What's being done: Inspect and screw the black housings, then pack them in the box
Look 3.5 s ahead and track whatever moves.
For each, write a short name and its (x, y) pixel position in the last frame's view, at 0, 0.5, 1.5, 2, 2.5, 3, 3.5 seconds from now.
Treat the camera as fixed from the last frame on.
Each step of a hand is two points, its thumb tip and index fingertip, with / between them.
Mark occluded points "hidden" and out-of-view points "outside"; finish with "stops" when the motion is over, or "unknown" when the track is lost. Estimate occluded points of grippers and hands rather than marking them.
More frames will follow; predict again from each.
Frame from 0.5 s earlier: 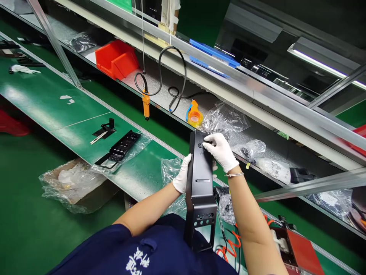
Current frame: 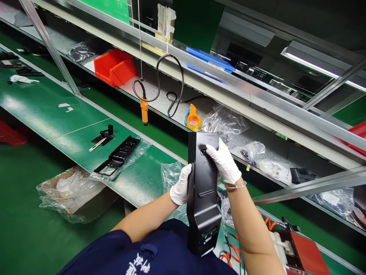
long black plastic housing: (204, 191) (202, 192) (198, 194) (192, 189) (199, 186) outside outside
small black button piece: (204, 150) (199, 149) (195, 156) (188, 151) (206, 155) outside outside
right hand: (203, 143)/(203, 138) (203, 142)/(200, 140) (194, 149)/(196, 139) (224, 154)/(214, 140) (215, 233)/(214, 211) outside outside

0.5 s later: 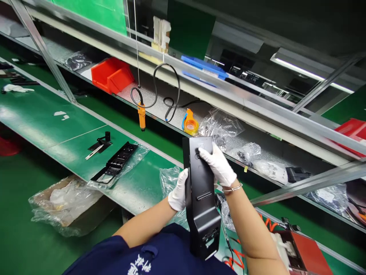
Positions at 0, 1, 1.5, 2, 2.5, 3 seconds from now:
long black plastic housing: (202, 195) (198, 197) (192, 192) (199, 189) outside outside
small black button piece: (198, 152) (194, 159) (187, 155) (205, 157) outside outside
right hand: (201, 145)/(198, 143) (193, 152)/(195, 143) (222, 156)/(212, 143) (216, 235)/(215, 214) outside outside

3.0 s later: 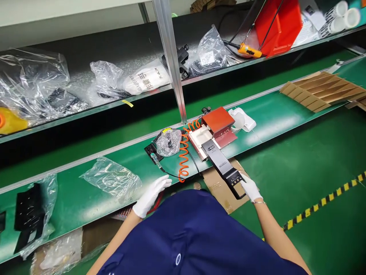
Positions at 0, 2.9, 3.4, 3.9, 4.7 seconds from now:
long black plastic housing: (223, 167) (213, 150) (213, 150) (213, 150) (230, 164)
left hand: (166, 180)/(169, 177) (169, 194)/(163, 186) (168, 194)/(163, 186) (168, 195)/(163, 186) (161, 198)/(161, 190)

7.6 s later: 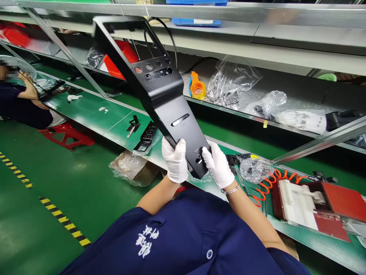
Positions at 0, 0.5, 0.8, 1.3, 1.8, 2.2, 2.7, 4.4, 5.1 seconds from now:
long black plastic housing: (168, 102) (169, 111) (162, 101) (175, 122) (185, 123) (191, 136) (216, 158) (197, 162) (193, 159)
small black button piece: (196, 152) (196, 155) (191, 155) (184, 156) hidden hidden hidden hidden hidden
left hand: (182, 138)/(175, 131) (175, 133)/(173, 127) (180, 137)/(173, 134) (165, 128)/(176, 128) (175, 126)/(190, 129) (178, 142)/(184, 145) (214, 161)/(204, 155) (147, 140)/(152, 141) (149, 131)/(154, 133)
right hand: (202, 149)/(201, 141) (203, 165)/(207, 153) (188, 164)/(201, 152) (205, 160)/(199, 160) (196, 179)/(200, 180) (219, 169)/(216, 162) (259, 158)/(263, 153) (251, 167)/(247, 166) (244, 164)/(237, 162)

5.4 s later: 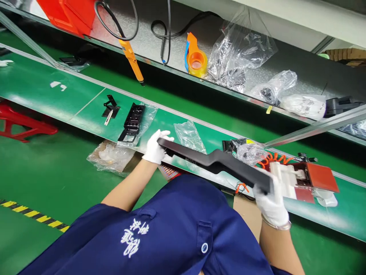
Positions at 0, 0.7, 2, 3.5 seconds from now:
long black plastic housing: (213, 162) (208, 164) (230, 194) (222, 191)
empty clear plastic bag: (190, 141) hidden (179, 164) (186, 181)
left hand: (155, 126)/(166, 132) (171, 96)/(180, 105) (208, 172)/(205, 167) (207, 171)/(204, 172)
right hand: (251, 183)/(249, 173) (230, 210)/(224, 200) (257, 212)/(256, 214) (248, 201)/(247, 201)

